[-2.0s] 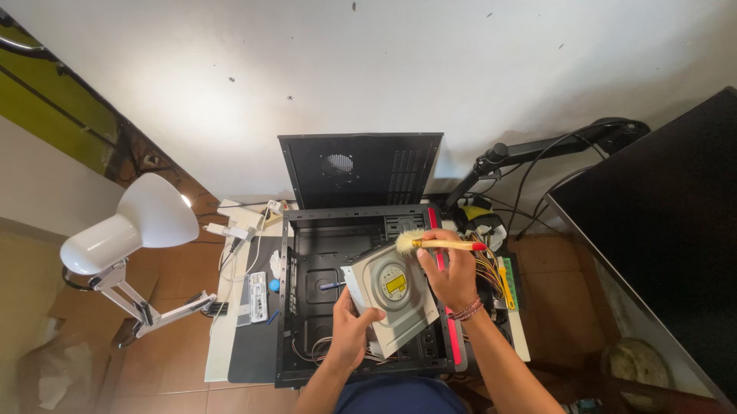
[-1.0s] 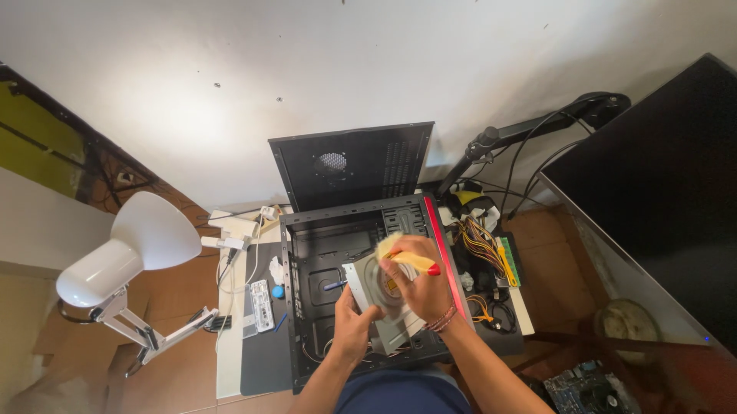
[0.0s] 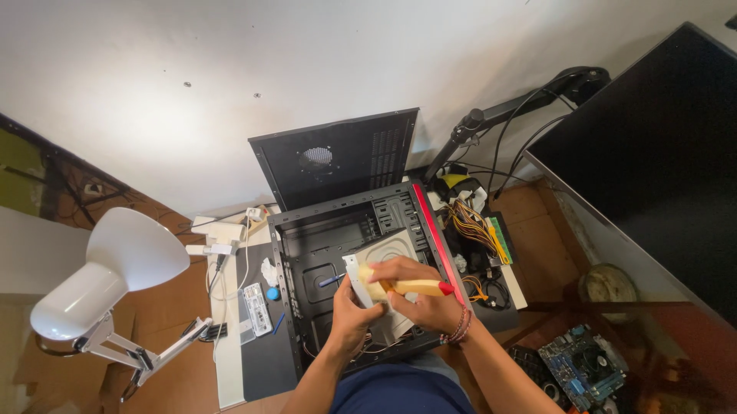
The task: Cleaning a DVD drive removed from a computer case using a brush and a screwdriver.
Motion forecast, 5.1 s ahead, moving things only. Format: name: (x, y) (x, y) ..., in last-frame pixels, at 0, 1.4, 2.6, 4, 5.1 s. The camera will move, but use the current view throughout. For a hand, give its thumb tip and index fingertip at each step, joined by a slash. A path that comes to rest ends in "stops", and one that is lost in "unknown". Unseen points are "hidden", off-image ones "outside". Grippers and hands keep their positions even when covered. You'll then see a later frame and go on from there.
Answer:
silver DVD drive: (386, 282) (365, 264) (362, 264) (388, 292) (382, 296)
wooden paintbrush with red tip: (403, 285) (418, 273) (433, 283) (426, 257) (418, 248)
left hand: (384, 305)/(375, 270) (358, 270)/(362, 257) (353, 276)/(353, 258) (379, 311)/(376, 286) (374, 316)/(369, 290)
right hand: (391, 295)/(374, 279) (399, 281)/(413, 260) (417, 300)/(416, 276) (419, 271)/(411, 253) (396, 248)/(406, 241)

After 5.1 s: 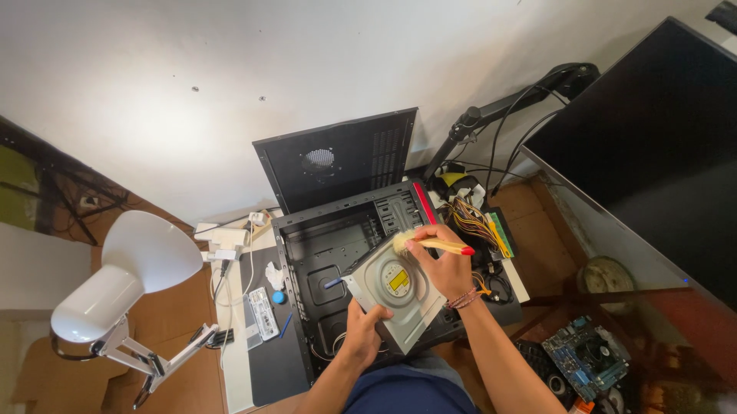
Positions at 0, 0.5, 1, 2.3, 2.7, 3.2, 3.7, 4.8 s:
silver DVD drive: (395, 292) (401, 287) (416, 279) (422, 245) (426, 243) (424, 268) (436, 277) (421, 267)
wooden paintbrush with red tip: (431, 243) (438, 243) (459, 253) (468, 235) (465, 257) (508, 206) (480, 210) (481, 259)
left hand: (388, 313)/(381, 287) (397, 307)/(390, 279) (419, 296)/(411, 274) (423, 251)/(367, 248) (436, 251)/(383, 238) (428, 274)/(413, 245) (443, 286)/(403, 248) (420, 272)/(399, 246)
right hand: (409, 244)/(419, 236) (417, 244)/(422, 235) (430, 261)/(435, 252) (451, 260)/(463, 256) (449, 280)/(452, 262) (515, 175)/(475, 190) (454, 218)/(450, 192) (462, 273)/(451, 259)

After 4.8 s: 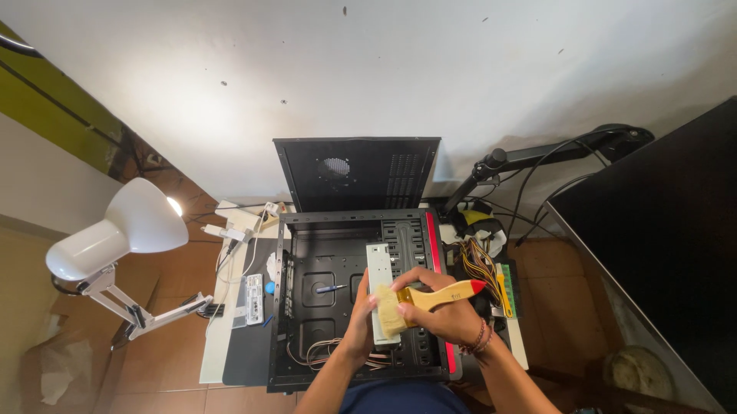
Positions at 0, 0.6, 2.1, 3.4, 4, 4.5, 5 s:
silver DVD drive: (382, 293) (375, 293) (374, 302) (364, 297) (366, 292) (367, 289) (378, 288)
wooden paintbrush with red tip: (426, 300) (423, 298) (406, 279) (427, 305) (418, 312) (460, 311) (438, 301)
left hand: (376, 297)/(372, 268) (361, 297)/(390, 295) (338, 303)/(374, 283) (328, 301)/(363, 282) (330, 294)/(369, 279) (327, 288)/(379, 263) (336, 288)/(374, 276)
right hand: (402, 308)/(399, 291) (403, 303)/(398, 289) (384, 281)/(382, 267) (404, 301)/(407, 289) (395, 312)/(397, 296) (439, 309)/(438, 297) (420, 284)/(407, 289)

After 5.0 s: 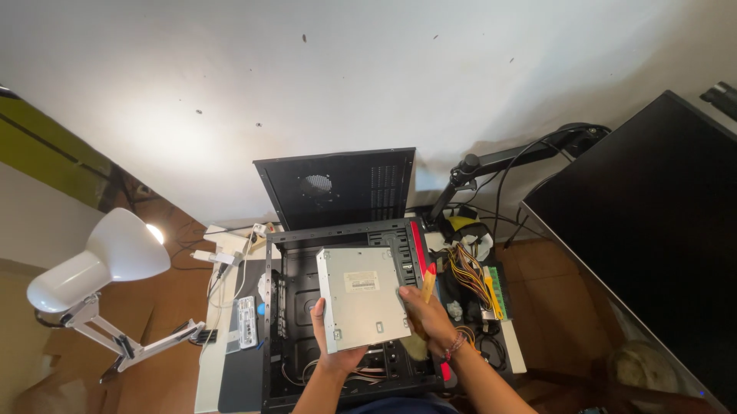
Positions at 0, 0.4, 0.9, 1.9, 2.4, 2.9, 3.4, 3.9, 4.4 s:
wooden paintbrush with red tip: (423, 305) (418, 307) (400, 297) (405, 266) (421, 241) (429, 240) (434, 244) (439, 235) (444, 228)
left hand: (320, 300)/(359, 285) (309, 298)/(349, 289) (343, 300)/(333, 292) (353, 310)/(363, 301) (350, 314)/(361, 309) (355, 310)/(361, 305) (363, 314)/(352, 302) (377, 318)/(334, 270) (378, 315)/(340, 269)
right hand: (403, 289)/(392, 296) (395, 296)/(390, 304) (376, 300)/(398, 303) (392, 277)/(393, 266) (407, 251)/(415, 255) (415, 246)/(419, 252) (420, 251)/(422, 251) (432, 235)/(424, 229) (430, 233)/(433, 225)

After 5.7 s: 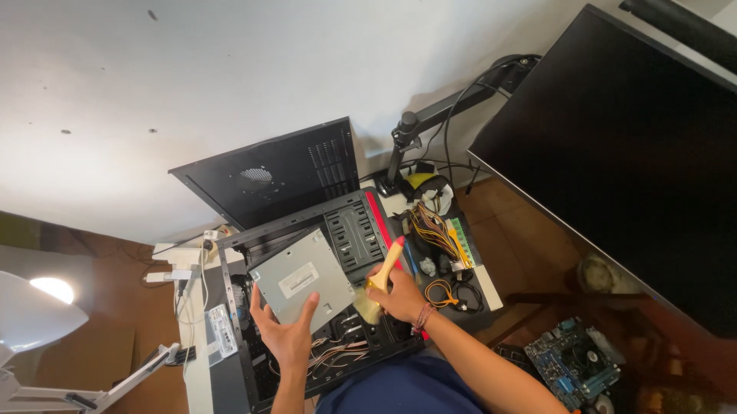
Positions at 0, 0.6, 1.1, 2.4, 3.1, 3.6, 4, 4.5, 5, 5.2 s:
silver DVD drive: (302, 284) (304, 302) (320, 312) (355, 262) (360, 274) (375, 314) stops
wooden paintbrush with red tip: (380, 279) (427, 256) (420, 257) hidden hidden hidden hidden hidden hidden hidden
left hand: (314, 295)/(255, 284) (321, 308)/(275, 302) (341, 311)/(294, 309) (355, 272)/(312, 263) (344, 284)/(306, 267) (360, 323)/(321, 303) (369, 322)/(329, 303) (377, 324)/(332, 304) (378, 323)/(333, 307) (375, 328)/(331, 308)
right hand: (369, 291)/(370, 278) (430, 274)/(433, 252) (429, 272)/(428, 266) (383, 272)/(388, 246) (355, 300)/(371, 266) (365, 299)/(379, 271) (372, 298)/(381, 261) (379, 298)/(380, 263) (379, 298)/(375, 267) (377, 299)/(374, 267)

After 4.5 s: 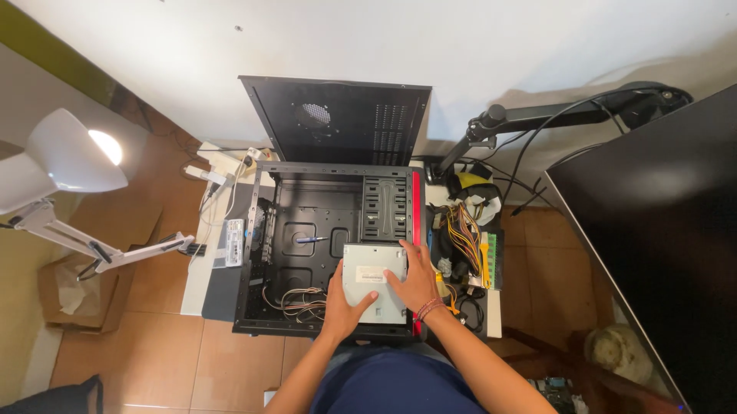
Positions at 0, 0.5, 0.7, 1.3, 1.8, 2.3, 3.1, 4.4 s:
small blue screwdriver: (310, 239) (310, 239) (310, 239) (310, 239) (313, 237) (309, 234) (319, 256) (441, 246)
left hand: (375, 295)/(341, 259) (376, 295)/(341, 262) (371, 298)/(339, 262) (304, 267)/(301, 248) (304, 259)/(309, 240) (301, 245)/(303, 237) (307, 256)/(306, 228) (384, 284)/(358, 235)
right hand: (387, 273)/(402, 240) (387, 273)/(396, 242) (385, 273)/(395, 242) (364, 268)/(373, 240) (363, 276)/(372, 262) (373, 282)/(378, 273) (320, 273)/(322, 265) (444, 246)/(448, 240)

